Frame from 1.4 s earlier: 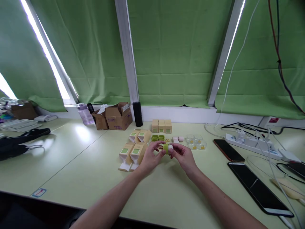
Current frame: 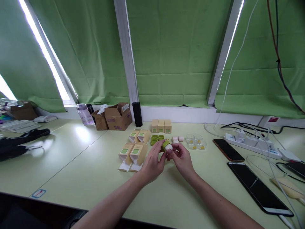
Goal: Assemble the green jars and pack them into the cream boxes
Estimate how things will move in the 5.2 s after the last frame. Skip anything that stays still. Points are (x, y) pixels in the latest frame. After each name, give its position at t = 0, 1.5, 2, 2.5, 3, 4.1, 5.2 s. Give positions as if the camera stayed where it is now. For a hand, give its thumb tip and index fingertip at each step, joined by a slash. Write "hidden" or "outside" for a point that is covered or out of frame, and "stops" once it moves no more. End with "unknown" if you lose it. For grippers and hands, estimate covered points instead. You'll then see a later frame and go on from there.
green jar lid: (165, 145) (164, 150) (164, 150) (165, 146) (165, 148) (169, 150) (160, 142)
left hand: (165, 153)/(166, 140) (169, 154)/(169, 144) (169, 154)/(169, 144) (167, 150)/(167, 141) (162, 145)/(165, 141) (165, 153)/(170, 146) (161, 143)/(163, 146)
right hand: (168, 149)/(170, 149) (170, 154)/(165, 147) (169, 154)/(164, 147) (170, 155)/(167, 143) (170, 152)/(170, 144) (173, 145)/(171, 150) (188, 148)/(187, 146)

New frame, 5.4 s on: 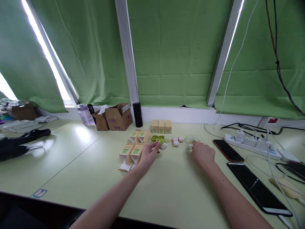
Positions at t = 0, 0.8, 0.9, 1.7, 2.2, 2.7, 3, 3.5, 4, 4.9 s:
green jar lid: (161, 142) (161, 142) (160, 142) (157, 140) (158, 140) (159, 141) (160, 143) (163, 145) (165, 147) (166, 149)
clear plastic jar: (191, 148) (179, 152) (179, 151) (175, 148) (170, 151) (168, 153) stops
left hand: (161, 143)/(163, 146) (161, 142)/(162, 145) (160, 142)/(162, 145) (156, 140)/(159, 144) (156, 140)/(159, 144) (158, 141)/(160, 143) (160, 142)/(162, 144) (163, 144)/(164, 146) (164, 147)/(164, 145) (165, 149)/(165, 145)
right hand: (196, 149)/(194, 148) (184, 157)/(182, 147) (182, 157)/(181, 148) (181, 146)/(173, 139) (170, 158)/(171, 143) (169, 158)/(169, 145) stops

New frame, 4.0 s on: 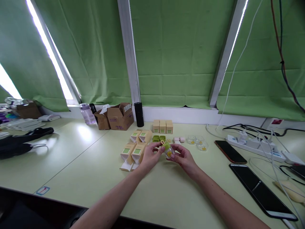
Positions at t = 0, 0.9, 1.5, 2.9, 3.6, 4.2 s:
green jar lid: (166, 147) (167, 149) (169, 147) (175, 145) (169, 148) (168, 152)
clear plastic jar: (169, 152) (170, 153) (170, 152) (175, 149) (171, 151) (168, 157)
left hand: (166, 147)/(165, 145) (167, 149)/(166, 145) (168, 151)/(165, 143) (166, 151)/(165, 142) (170, 156)/(166, 142) (166, 158)/(169, 149)
right hand: (171, 156)/(170, 147) (170, 156)/(170, 147) (172, 153)/(173, 142) (180, 145)/(174, 142) (172, 154)/(176, 140) (177, 150)/(179, 140)

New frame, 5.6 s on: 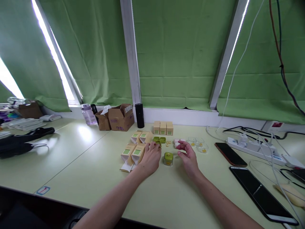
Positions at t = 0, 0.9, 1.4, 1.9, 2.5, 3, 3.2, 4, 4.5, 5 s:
green jar lid: (158, 145) (170, 147) (173, 147) (173, 147) (170, 149) (171, 149) (171, 149) (168, 152) (160, 141) (160, 141)
left hand: (153, 159)/(161, 153) (163, 156)/(173, 154) (162, 158)/(174, 155) (162, 158)/(174, 155) (164, 152)/(168, 145) (163, 152)/(168, 143) (165, 153)/(168, 145) (167, 156)/(170, 146) (162, 146)/(159, 137) (161, 146)/(159, 137)
right hand: (178, 151)/(179, 143) (172, 153)/(174, 143) (174, 153)/(176, 144) (178, 149)/(178, 143) (173, 153)/(173, 143) (172, 154)/(172, 144) (173, 154)/(172, 145) (172, 154)/(170, 146) (169, 164)/(170, 153) (170, 159)/(171, 151)

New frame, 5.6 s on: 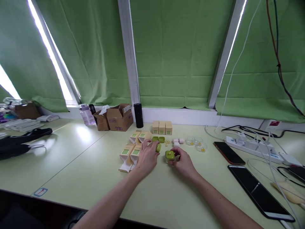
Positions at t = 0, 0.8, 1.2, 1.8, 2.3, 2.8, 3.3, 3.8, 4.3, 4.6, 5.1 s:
open cream box with green label: (136, 153) (136, 153) (136, 153) (141, 152) (146, 151) (162, 134) (178, 141) (166, 146) (166, 148) (159, 150) (158, 140)
left hand: (157, 153)/(160, 144) (161, 153)/(158, 147) (158, 151)/(155, 150) (149, 147)/(145, 145) (143, 160)/(140, 150) (155, 144)/(155, 136) (166, 151)/(168, 141) (160, 152)/(161, 146) (161, 154)/(161, 148) (162, 157)/(156, 143) (156, 145)/(151, 134)
right hand: (171, 161)/(170, 153) (183, 149)/(181, 143) (179, 150)/(178, 145) (179, 149)/(177, 145) (178, 150)/(175, 144) (172, 149)/(172, 145) (174, 148)/(177, 140) (177, 156)/(171, 149) (177, 157)/(172, 150) (177, 156)/(178, 145) (175, 157)/(174, 145)

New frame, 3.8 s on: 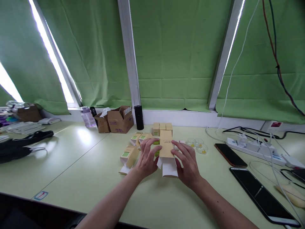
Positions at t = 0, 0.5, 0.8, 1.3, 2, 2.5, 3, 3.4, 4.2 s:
open cream box with green label: (166, 148) (167, 150) (161, 152) (160, 142) (167, 146) (168, 146) (168, 147) (168, 147) (170, 147)
left hand: (160, 154)/(161, 148) (162, 157)/(162, 151) (163, 160)/(157, 145) (156, 147)/(152, 136) (157, 148)/(157, 140) (165, 155)/(165, 146) (164, 153)/(166, 147) (164, 152)/(166, 147) (169, 167)/(168, 142)
right hand: (178, 158)/(171, 152) (178, 159)/(173, 152) (178, 159)/(178, 148) (176, 160)/(175, 147) (177, 155)/(170, 147) (175, 155)/(171, 145) (173, 155)/(171, 145) (173, 155)/(171, 145) (176, 151)/(174, 143)

